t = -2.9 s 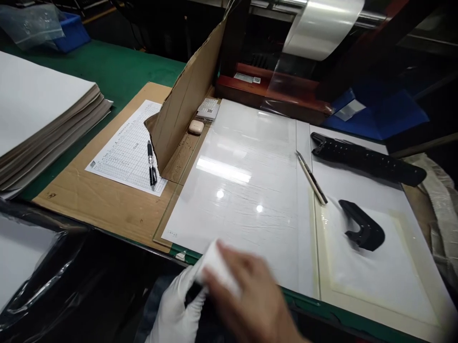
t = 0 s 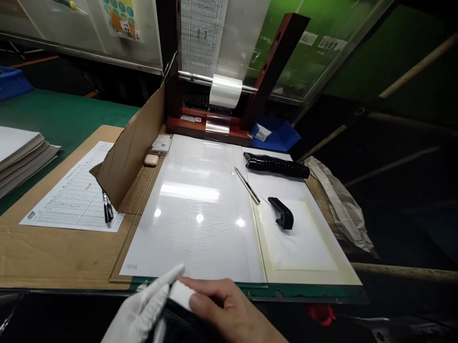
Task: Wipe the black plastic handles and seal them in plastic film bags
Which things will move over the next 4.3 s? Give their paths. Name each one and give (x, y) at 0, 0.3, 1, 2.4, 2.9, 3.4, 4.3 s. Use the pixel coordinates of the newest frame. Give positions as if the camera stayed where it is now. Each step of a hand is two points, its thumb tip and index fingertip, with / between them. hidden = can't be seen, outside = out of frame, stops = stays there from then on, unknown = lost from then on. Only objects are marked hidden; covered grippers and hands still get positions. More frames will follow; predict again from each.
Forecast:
black curved plastic handle: hidden hidden (163, 303) (180, 282) (154, 297) (142, 313) (137, 298)
white wiping sponge: (182, 294) (195, 277) (179, 274) (208, 261) (175, 265) (147, 277) (163, 190)
right hand: (194, 296)/(181, 277) (195, 287)/(189, 265) (194, 278)/(173, 265) (209, 273)/(197, 246) (178, 295)/(157, 285) (168, 296)/(142, 284) (184, 232)/(179, 218)

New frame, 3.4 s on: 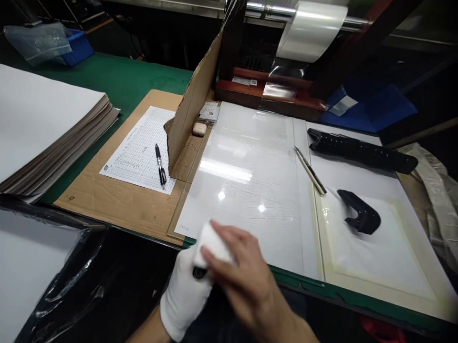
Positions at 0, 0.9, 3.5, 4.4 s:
black curved plastic handle: (200, 272) (199, 259) (245, 210) (267, 208)
white wiping sponge: (212, 246) (209, 152) stops
clear plastic film bag: hidden (290, 85) (290, 85) (285, 162)
roll of clear plastic film: (312, 30) (312, 30) (312, 30) (356, 3)
left hand: (224, 258)/(224, 243) (215, 259)/(214, 236) (262, 209)/(255, 196) (289, 178)/(266, 195)
right hand: (229, 268)/(209, 252) (249, 211)/(244, 195) unknown

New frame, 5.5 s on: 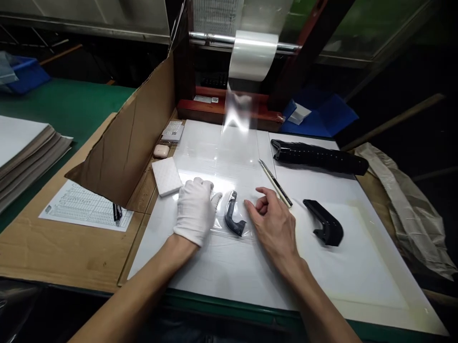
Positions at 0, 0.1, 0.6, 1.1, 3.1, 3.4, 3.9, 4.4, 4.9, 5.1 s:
black curved plastic handle: (327, 219) (327, 219) (327, 219) (259, 283) hidden (186, 313) (187, 309) (182, 329) (191, 309) (199, 290)
white wiping sponge: (167, 176) (167, 176) (167, 176) (167, 176) (182, 339) (210, 271) (218, 261) (192, 297) (210, 288) (237, 274)
left hand: (218, 192)/(212, 193) (212, 200)/(211, 196) (348, 253)/(322, 232) (259, 293)/(266, 318) unknown
right hand: (248, 202)/(251, 193) (259, 214)/(257, 213) (340, 292)/(330, 278) (321, 308)/(291, 292) outside/(174, 329) (199, 325)/(180, 310) (212, 293)/(197, 274) (203, 320)/(173, 309) (218, 314)/(199, 288) (234, 303)/(231, 270)

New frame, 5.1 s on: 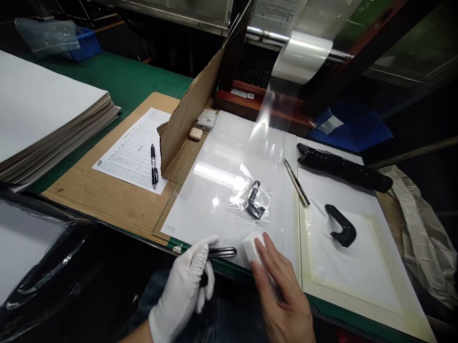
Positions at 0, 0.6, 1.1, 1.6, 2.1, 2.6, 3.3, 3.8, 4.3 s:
black curved plastic handle: (218, 253) (222, 266) (218, 247) (216, 267) (217, 265) (211, 270) (227, 249) (220, 245) (182, 273)
white wiping sponge: (253, 248) (250, 270) (245, 241) (244, 241) (249, 241) (255, 253) (213, 281) (195, 264) (201, 239)
left hand: (208, 240)/(215, 238) (222, 251)/(224, 241) (212, 240)/(223, 267) (219, 254)/(223, 291) (217, 255)/(220, 285) (215, 270)/(214, 260) (222, 254)/(222, 260) (216, 263)/(220, 243) (198, 259)/(203, 235)
right hand: (256, 264)/(253, 240) (252, 279)/(236, 255) (240, 262)/(240, 234) (245, 263)/(232, 240) (246, 265)/(234, 240) (259, 266)/(247, 240) (224, 291)/(210, 276) (215, 267)/(201, 248) (207, 247)/(197, 224)

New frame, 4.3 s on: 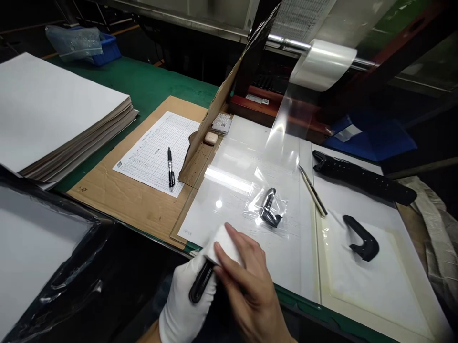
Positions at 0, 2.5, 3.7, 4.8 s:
black curved plastic handle: (202, 280) (327, 298) (289, 200) (276, 212)
white wiping sponge: (221, 247) (233, 173) stops
clear plastic film bag: (270, 192) (270, 192) (266, 199) (263, 215)
left hand: (217, 267)/(221, 242) (344, 287)/(361, 316) (249, 221)/(244, 228) (283, 227)/(277, 206)

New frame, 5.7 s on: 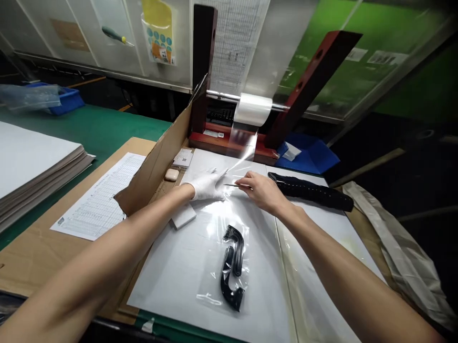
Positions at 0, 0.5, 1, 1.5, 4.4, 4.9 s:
black curved plastic handle: (227, 282) (227, 282) (227, 282) (227, 282) outside hidden
black curved plastic handle: (237, 247) (237, 247) (237, 247) (237, 245) outside hidden
slim utility knife: (236, 185) (272, 191) (256, 191) stops
clear plastic film bag: (225, 252) (226, 253) (227, 254) (239, 269) outside hidden
right hand: (241, 185)/(234, 184) (273, 193)/(264, 192) (251, 207)/(250, 209) (261, 280)/(252, 281) unknown

